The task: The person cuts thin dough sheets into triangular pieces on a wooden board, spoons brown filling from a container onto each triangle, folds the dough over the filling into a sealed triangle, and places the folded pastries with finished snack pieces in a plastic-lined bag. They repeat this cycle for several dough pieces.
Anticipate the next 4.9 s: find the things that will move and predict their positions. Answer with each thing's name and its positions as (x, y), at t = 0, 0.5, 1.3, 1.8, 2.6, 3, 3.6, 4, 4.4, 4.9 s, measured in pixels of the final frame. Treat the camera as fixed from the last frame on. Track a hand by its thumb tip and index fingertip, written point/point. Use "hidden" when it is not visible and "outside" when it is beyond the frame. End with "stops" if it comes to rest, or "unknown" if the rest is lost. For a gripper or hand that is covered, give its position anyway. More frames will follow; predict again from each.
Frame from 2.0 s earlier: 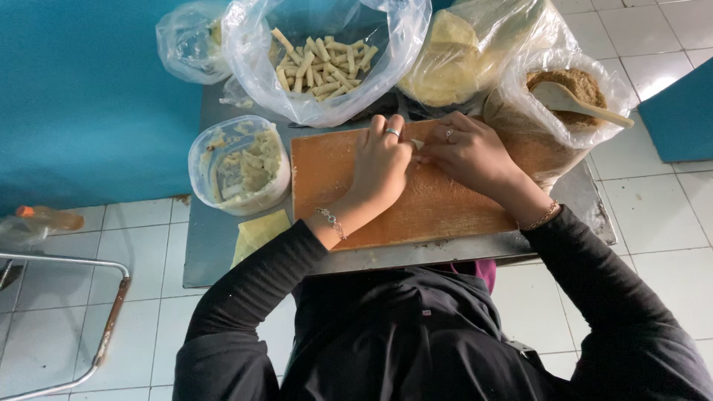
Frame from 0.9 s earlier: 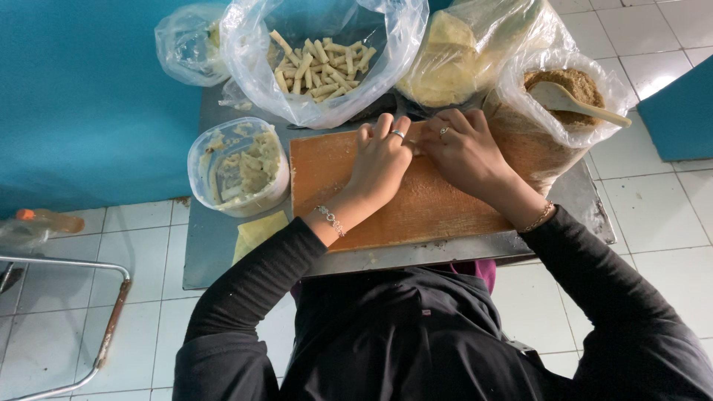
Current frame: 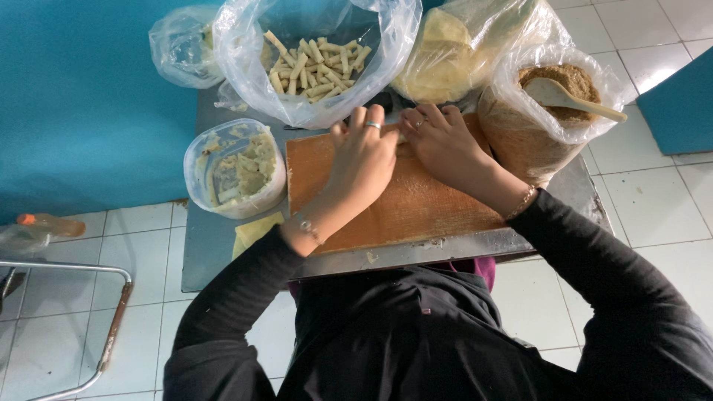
small rolled pastry: (402, 143) (409, 134) (395, 160) hidden hidden hidden hidden hidden hidden hidden
triangular dough sheet: hidden hidden hidden (274, 215) (382, 217) (380, 214) (380, 223) (389, 230) (385, 220) (376, 220)
left hand: (394, 145)/(390, 143) (247, 228)/(247, 217) (255, 226)/(247, 225) (259, 211)/(254, 208) (365, 232)/(365, 218) (381, 235)/(382, 229) (395, 240)/(390, 236) (389, 240)/(392, 235) (390, 242)/(387, 236) (355, 225)/(351, 218)
right hand: (418, 144)/(405, 117) (417, 134)/(408, 130) (406, 163)/(412, 148) (345, 195)/(335, 178) (388, 237)/(382, 222) (393, 239)/(394, 225) (405, 231)/(403, 227) (408, 230)/(405, 227) (392, 233)/(401, 231) (416, 219)/(419, 224)

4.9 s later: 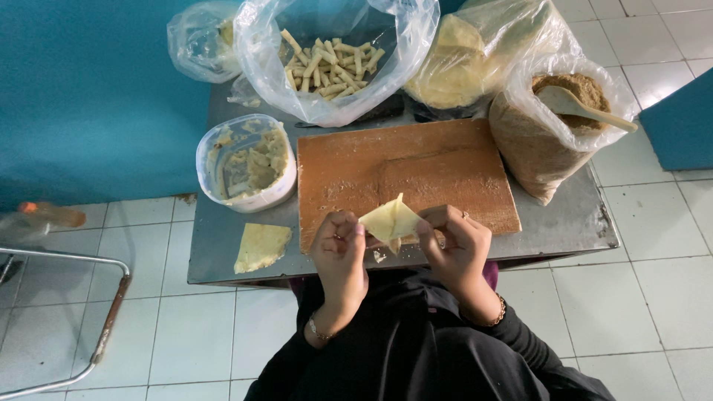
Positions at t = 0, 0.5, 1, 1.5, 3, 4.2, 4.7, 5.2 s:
triangular dough sheet: (405, 219) (425, 210) (543, 178) (473, 197) stops
triangular dough sheet: (381, 221) (363, 210) (351, 201) (394, 215) (423, 241) (400, 244) (405, 230) (388, 221)
left hand: (360, 225)/(356, 218) (323, 211)/(325, 206) (313, 208)/(314, 204) (375, 226)/(373, 221) (401, 246)/(399, 236) (399, 244)/(394, 235) (398, 246)/(397, 231) (383, 240)/(381, 228)
right hand: (421, 221)/(424, 227) (469, 195)/(458, 204) (552, 178)/(548, 185) (403, 240)/(417, 221) (450, 237)/(445, 234) (413, 252)/(414, 243) (410, 242)/(409, 237) (389, 235)/(392, 228)

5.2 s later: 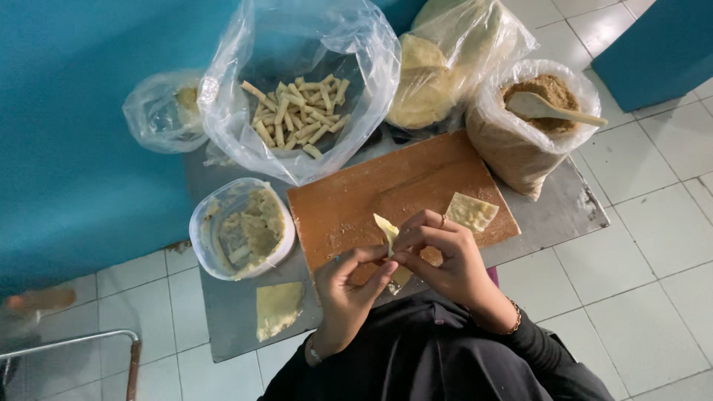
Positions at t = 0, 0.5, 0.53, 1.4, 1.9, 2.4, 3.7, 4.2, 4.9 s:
stack of triangular dough sheets: (278, 309) (278, 309) (278, 309) (278, 309) (278, 309) (278, 309) (285, 292) (341, 290) (389, 263)
triangular dough sheet: hidden (441, 216) (443, 216) (446, 298) (467, 295) (395, 273) (412, 260) stops
triangular dough sheet: (389, 237) (411, 224) (410, 225) (357, 280) (389, 285) (355, 281) (348, 288) stops
left hand: (392, 262)/(387, 251) (368, 235)/(373, 234) (365, 235)/(370, 235) (360, 242)/(351, 244) (383, 245)/(375, 246) (341, 251)/(334, 241) (279, 296)/(260, 295) (324, 273)/(310, 261) (391, 273)/(384, 263)
right hand: (396, 257)/(398, 250) (449, 230)/(448, 229) (452, 231)/(451, 229) (471, 269)/(476, 265) (471, 252)/(475, 238) (401, 230)/(390, 197) (482, 196)/(484, 174) (402, 295)/(404, 276) (402, 275)/(404, 257)

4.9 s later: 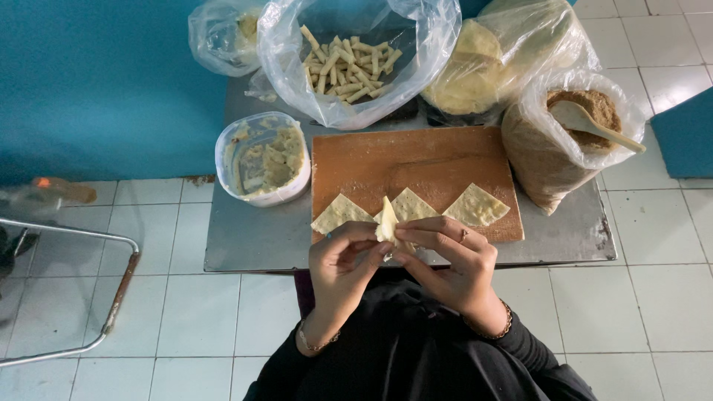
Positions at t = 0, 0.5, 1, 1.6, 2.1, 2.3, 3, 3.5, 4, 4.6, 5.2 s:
stack of triangular dough sheets: (387, 221) (392, 229) (391, 224) (362, 205) (372, 203) (388, 210) (396, 202) (392, 210) (388, 209) (353, 194) (272, 230)
triangular dough sheet: hidden hidden (422, 202) (519, 151) (444, 159) stops
triangular dough sheet: hidden hidden hidden hidden hidden hidden hidden (415, 208) (422, 201) (435, 183) hidden
left hand: (385, 247)/(382, 236) (392, 246)/(385, 240) (380, 242)/(381, 233) (337, 226)/(335, 214) (367, 218)/(364, 213) (381, 225)/(381, 219) (394, 232)/(391, 234) (378, 226)/(370, 239) (362, 225)/(356, 233) (319, 212)/(314, 216) (256, 227)/(256, 236)
right hand: (396, 248)/(402, 231) (417, 221)/(415, 218) (452, 197)/(442, 195) (559, 168)/(551, 162) (438, 186)/(443, 167) (415, 220)/(417, 208) (411, 220)/(410, 217) (439, 203)/(432, 199) (455, 190)/(439, 190) (476, 180)/(458, 170) (364, 164)/(375, 164)

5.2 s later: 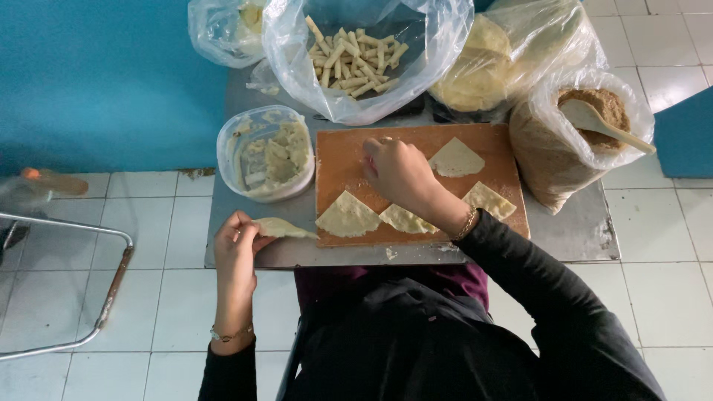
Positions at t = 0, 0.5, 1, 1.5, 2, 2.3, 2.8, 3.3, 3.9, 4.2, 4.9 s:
left hand: (255, 222)/(255, 231) (262, 220)/(244, 209) (273, 217)/(234, 194) (265, 211)/(229, 189) (323, 219)/(320, 206) (381, 214)/(376, 186) (397, 200)/(388, 171) (396, 199)/(391, 170) (395, 195)/(392, 170) (396, 194)/(392, 171) (438, 197)/(443, 177)
right hand: (365, 160)/(377, 159) (339, 165)/(323, 151) (300, 178)/(279, 161) (304, 181)/(285, 152) (384, 160)/(369, 134) (413, 159)/(398, 133) (412, 179)/(397, 163) (407, 170)/(387, 144) (410, 163)/(384, 143) (443, 151)/(421, 123) (473, 173)/(465, 139)

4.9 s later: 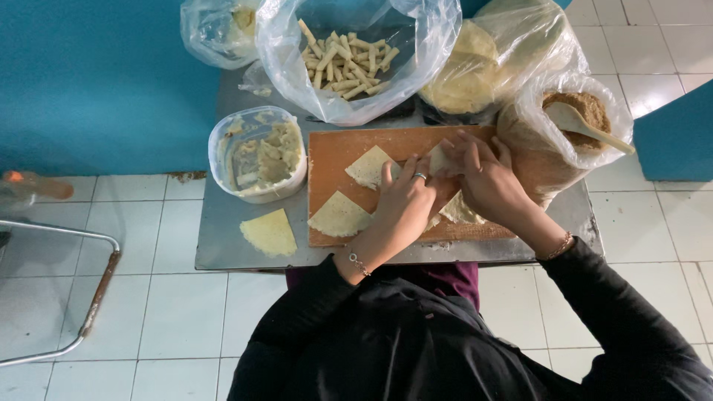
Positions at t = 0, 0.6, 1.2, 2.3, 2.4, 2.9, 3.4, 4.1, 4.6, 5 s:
left hand: (429, 199)/(434, 179) (444, 200)/(444, 169) (443, 198)/(446, 171) (471, 239)/(470, 207) (473, 239)/(471, 207) (475, 241)/(471, 205) (471, 248)/(469, 208) (453, 258)/(448, 232) (418, 245)/(416, 218) (416, 241)/(417, 215)
right hand: (463, 175)/(455, 141) (479, 148)/(456, 127) (468, 156)/(458, 123) (519, 212)/(510, 195) (512, 210)/(496, 189) (492, 217)/(468, 194) (489, 222)/(464, 201) (479, 210)/(448, 176) (442, 226)/(413, 197) (430, 212)/(406, 187)

